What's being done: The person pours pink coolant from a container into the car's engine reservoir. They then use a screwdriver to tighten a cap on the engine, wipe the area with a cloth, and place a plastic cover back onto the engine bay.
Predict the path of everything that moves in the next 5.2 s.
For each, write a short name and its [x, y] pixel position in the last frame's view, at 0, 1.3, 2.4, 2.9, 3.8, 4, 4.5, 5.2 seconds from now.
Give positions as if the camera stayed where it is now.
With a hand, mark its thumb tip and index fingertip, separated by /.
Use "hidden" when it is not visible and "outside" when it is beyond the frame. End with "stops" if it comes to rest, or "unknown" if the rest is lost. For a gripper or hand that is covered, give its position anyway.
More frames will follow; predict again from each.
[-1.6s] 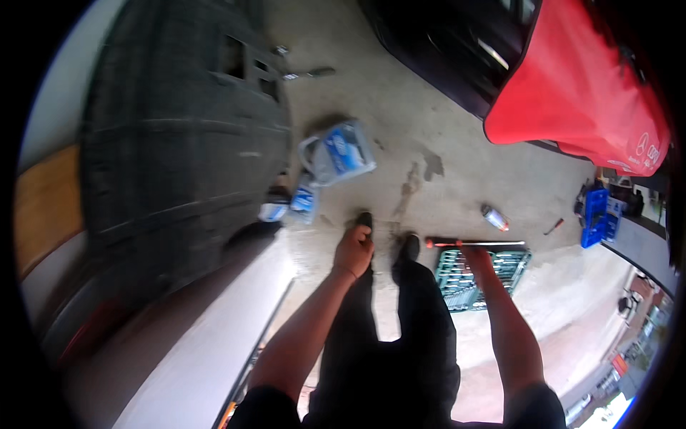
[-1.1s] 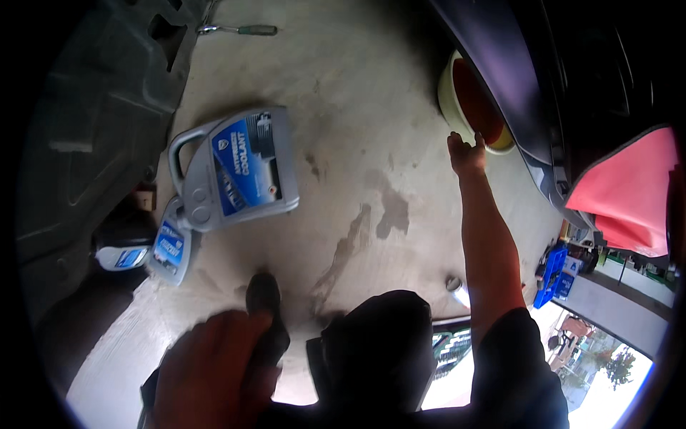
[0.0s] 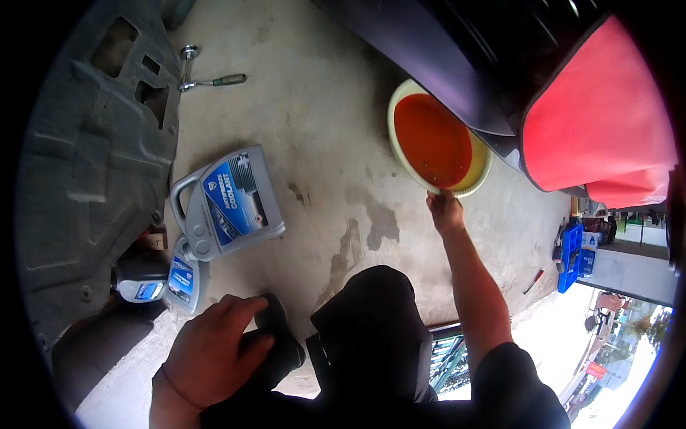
pale yellow plastic basin: [437, 140] [432, 174] hidden [425, 192] stops
left hand: [269, 345]/[261, 306] [273, 352]/[269, 322] [196, 395]/[184, 366] [263, 372]/[258, 337] [280, 361]/[271, 329] [280, 358]/[272, 325] [308, 345]/[301, 316] [336, 320]/[322, 286]
right hand: [444, 185]/[438, 184] [432, 231]/[427, 233] [326, 234]/[330, 226] [403, 301]/[400, 302] [375, 306]/[376, 302] [383, 300]/[380, 297] [413, 304]/[411, 306] [471, 352]/[467, 349]

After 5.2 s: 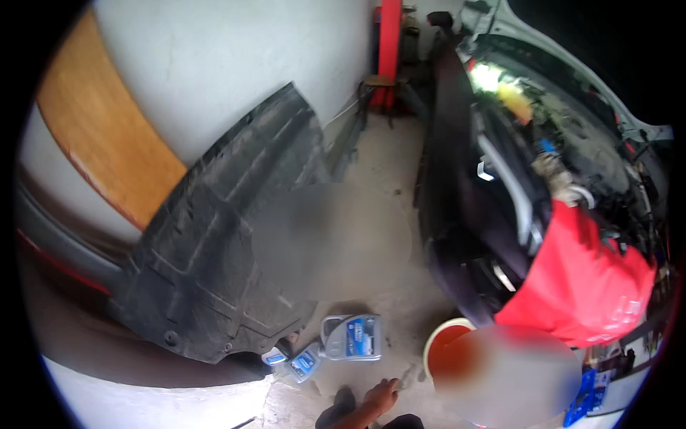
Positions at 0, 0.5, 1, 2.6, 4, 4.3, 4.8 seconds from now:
left hand: [398, 392]/[395, 379] outside outside outside outside [373, 364]/[372, 362] [471, 162]/[454, 156]
right hand: outside outside outside outside outside outside [634, 326]/[623, 328]

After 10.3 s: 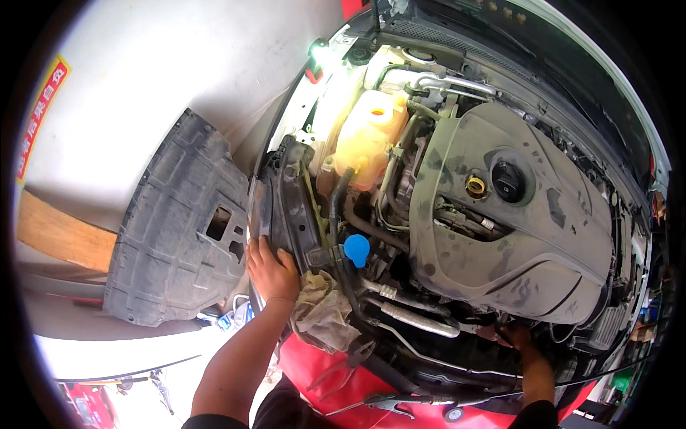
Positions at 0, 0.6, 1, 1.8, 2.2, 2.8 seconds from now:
left hand: [279, 251]/[260, 236] [278, 251]/[259, 238] [276, 248]/[258, 235] [305, 248]/[299, 236] [346, 387]/[342, 375] [480, 422]/[478, 414]
right hand: [502, 329]/[506, 328] [501, 327]/[505, 327] [508, 350]/[515, 338] unknown

